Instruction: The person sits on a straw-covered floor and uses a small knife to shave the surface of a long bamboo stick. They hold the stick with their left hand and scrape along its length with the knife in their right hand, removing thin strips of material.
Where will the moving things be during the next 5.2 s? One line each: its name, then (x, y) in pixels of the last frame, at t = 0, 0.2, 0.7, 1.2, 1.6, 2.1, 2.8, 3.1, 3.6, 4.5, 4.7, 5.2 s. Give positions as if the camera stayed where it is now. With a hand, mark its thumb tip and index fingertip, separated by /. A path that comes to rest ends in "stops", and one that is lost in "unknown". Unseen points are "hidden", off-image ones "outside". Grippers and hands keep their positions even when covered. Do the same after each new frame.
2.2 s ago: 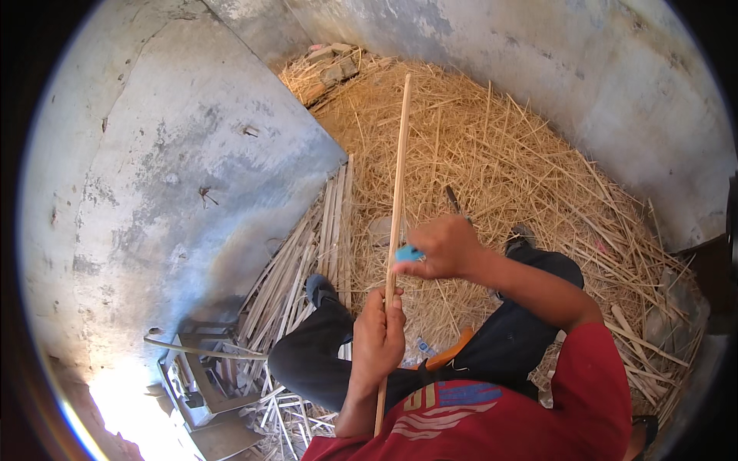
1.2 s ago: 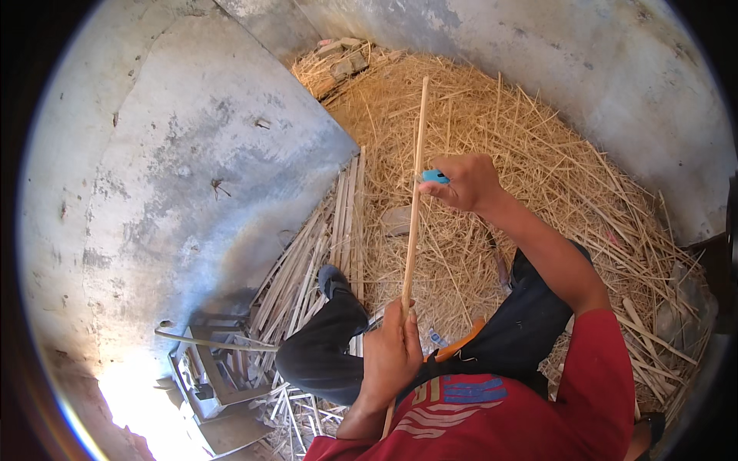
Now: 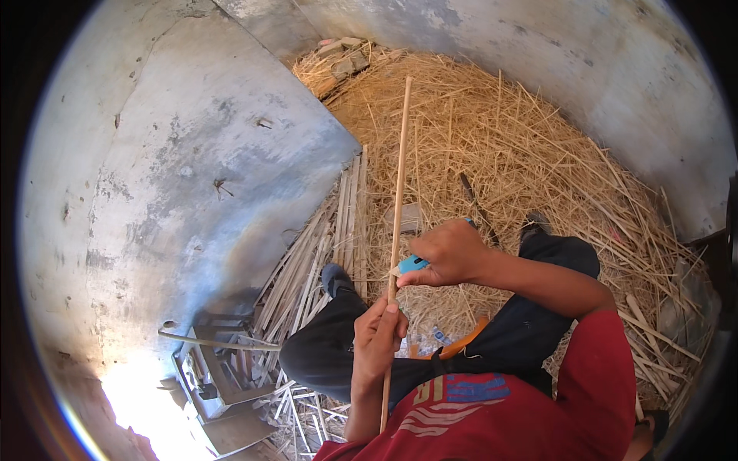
long bamboo stick: (394, 254) (398, 253) (410, 253) (397, 253) (403, 255) (398, 260) (393, 266) (410, 268) (432, 282) (398, 264) (396, 272) (399, 264)
blue utility knife: (416, 263) (421, 230) (443, 169) (418, 265) (423, 251) (418, 255) (417, 225) (439, 175) (475, 132) (426, 232) (415, 271) (420, 246)
left hand: (393, 302)/(398, 281) (401, 303)/(402, 280) (404, 301)/(395, 279) (402, 306)/(390, 282) (406, 307)/(399, 280) (404, 313)/(399, 286) (398, 309)/(389, 288) (405, 322)/(397, 301) (416, 352)/(411, 329) (400, 316)/(399, 288) (399, 317)/(397, 290) (401, 317)/(403, 294)
right hand: (403, 280)/(431, 253) (404, 258)/(434, 234) (414, 194)/(452, 191) (403, 275)/(431, 250) (405, 281)/(439, 250) (404, 257)/(430, 234) (399, 244)/(432, 225) (417, 200)/(448, 190) (456, 137)/(482, 146) (405, 256)/(437, 235) (402, 280)/(434, 254) (404, 274)/(435, 237)

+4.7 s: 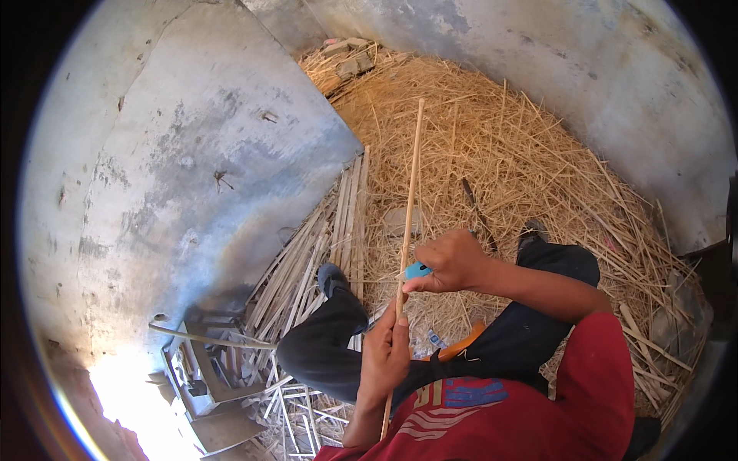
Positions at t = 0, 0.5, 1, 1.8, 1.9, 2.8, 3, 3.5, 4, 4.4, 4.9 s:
long bamboo stick: (402, 270) (406, 263) (412, 270) (408, 282) (406, 286) (436, 301) (351, 297) (406, 270) (404, 274) (410, 285) (412, 278)
blue utility knife: (421, 270) (428, 245) (436, 201) (434, 208) (431, 217) hidden hidden (430, 240) (424, 255) (428, 246) (435, 228)
left hand: (404, 316)/(403, 289) (406, 315)/(408, 292) (410, 323)/(412, 301) (404, 337)/(401, 314) (404, 340)/(401, 317) (399, 386)/(403, 366) (354, 348)/(370, 337) (394, 285)/(412, 293) (395, 291)/(403, 304) (403, 303)/(412, 318) (404, 307)/(414, 322)
right hand: (408, 278)/(440, 254) (411, 273)/(442, 237) (410, 254)/(434, 231) (418, 217)/(446, 209) (420, 216)/(447, 207) (502, 108)/(513, 128) (479, 130)/(489, 149) (407, 265)/(433, 244) (408, 281)/(434, 254) (416, 256)/(446, 236) (421, 236)/(450, 219)

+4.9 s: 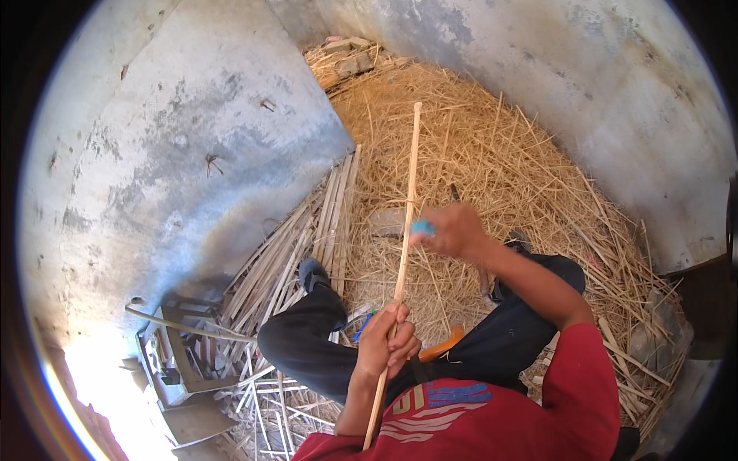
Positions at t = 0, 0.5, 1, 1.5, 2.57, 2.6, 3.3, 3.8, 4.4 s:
long bamboo stick: (401, 274) (428, 292) (387, 284) (401, 267) (397, 271) (396, 269) (409, 274) (423, 294) (391, 257)
blue utility knife: (426, 228) (478, 151) (430, 220) (419, 270) (416, 268) (417, 266) (440, 192) (471, 147) (412, 269)
left hand: (391, 303)/(402, 319) (397, 359)/(405, 379) (375, 329)/(386, 346) (386, 300)/(398, 316) (411, 322)/(397, 323) (412, 322)/(398, 324) (415, 331)/(406, 332) (416, 380)/(407, 376) (400, 303)/(393, 312)
right hand: (412, 234)/(440, 221) (459, 160)/(480, 159) (419, 226)/(436, 218) (403, 278)/(434, 255) (400, 291)/(426, 265) (403, 279)/(429, 255) (423, 203)/(451, 198) (470, 140)/(484, 153) (400, 288)/(426, 264)

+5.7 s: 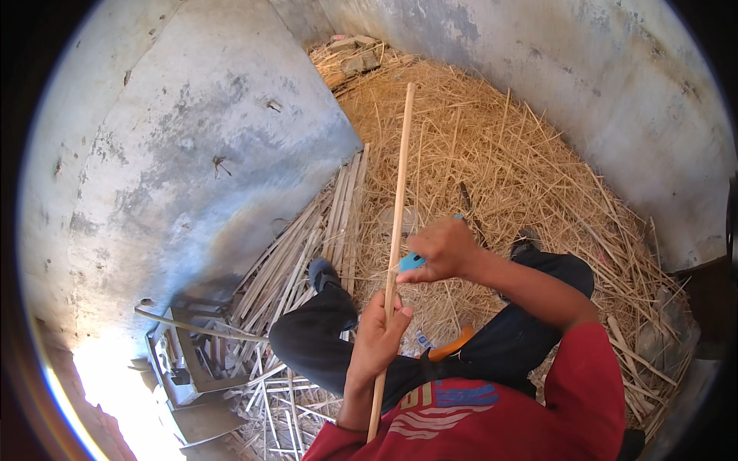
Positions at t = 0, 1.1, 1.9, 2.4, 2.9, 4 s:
long bamboo stick: (393, 263) (397, 265) (414, 277) (432, 296) (303, 279) (274, 254)
blue utility knife: (414, 260) (421, 242) (451, 180) (480, 149) (473, 211) (425, 333)
left hand: (406, 308)/(399, 312) (415, 324)/(401, 323) (424, 354)/(408, 350) (427, 396)/(410, 389) (329, 321)/(318, 323) (287, 258)/(282, 267)
right hand: (396, 288)/(423, 258) (402, 266)/(436, 239) (434, 194)/(458, 190) (475, 143)/(492, 152) (458, 218)/(478, 219) (424, 341)/(428, 335)

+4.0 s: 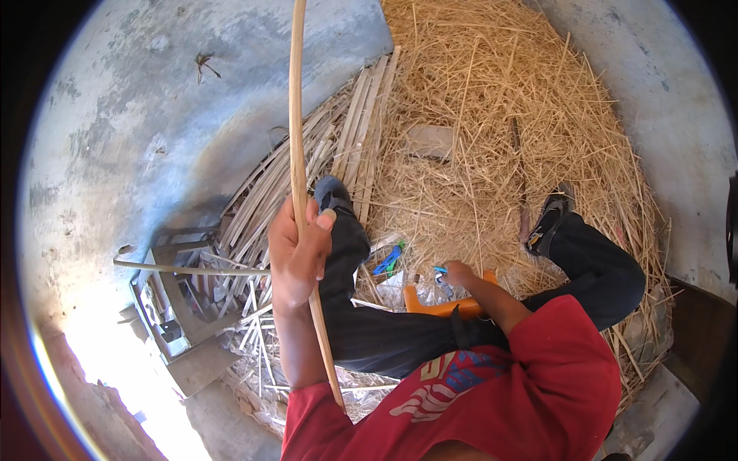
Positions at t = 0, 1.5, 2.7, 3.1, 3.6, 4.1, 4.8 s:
long bamboo stick: (299, 202) (333, 196) (363, 193) (357, 188) (368, 180) (377, 185) (369, 192)
blue utility knife: (442, 271) (598, 229) (578, 354) (574, 322) (544, 282) (568, 287) (575, 291)
silver digital caliper: hidden (577, 225) (551, 352) (568, 311) (568, 292) (566, 271) (574, 272)
left hand: (323, 210)/(311, 223) (356, 204)/(345, 212) (385, 195)/(376, 202) (380, 186)/(371, 197) (384, 169)/(375, 181) (396, 169)/(386, 180) (389, 178)/(380, 188)
right hand: (441, 280)/(444, 273) (585, 220)/(580, 209) (564, 360)/(565, 355) (577, 306)/(574, 309) (535, 279)/(534, 280) (564, 276)/(563, 270) (571, 280)/(578, 266)

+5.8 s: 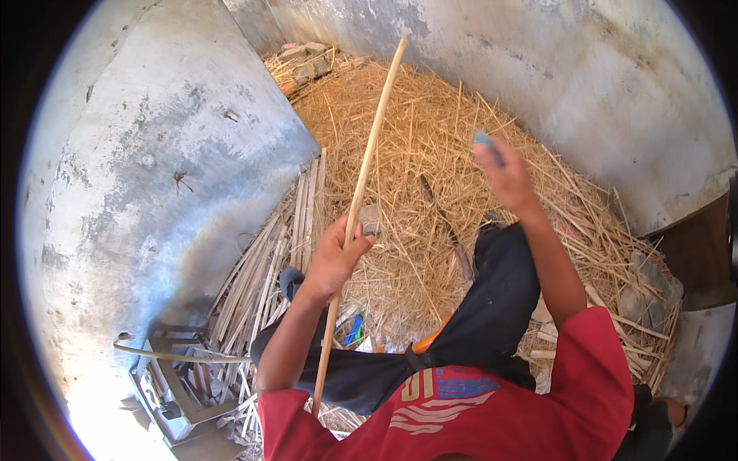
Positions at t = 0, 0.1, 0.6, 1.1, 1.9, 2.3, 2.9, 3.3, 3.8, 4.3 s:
long bamboo stick: (351, 227) (351, 226) (365, 241) (367, 243) (374, 248) (373, 262) (385, 280) (344, 274) (377, 268) (386, 278)
blue utility knife: (490, 150) (421, 167) (394, 186) (390, 217) (416, 171) (416, 193) (472, 144) (437, 182) (395, 243) (403, 239)
left hand: (372, 239)/(358, 239) (371, 239)/(359, 240) (381, 262)/(367, 257) (378, 265)/(363, 257) (372, 264)/(365, 266) (371, 279)/(365, 282) (377, 310)/(368, 311) (348, 308)/(349, 315) (389, 291)/(382, 296) (398, 310)/(389, 316)
right hand: (481, 154)/(478, 151) (412, 174)/(422, 167) (376, 207)/(404, 198) (374, 231)/(405, 219) (390, 191)/(417, 189) (404, 192)/(424, 192) (462, 137)/(483, 149) (428, 178)/(434, 175) (381, 253)/(414, 234) (388, 247)/(418, 230)

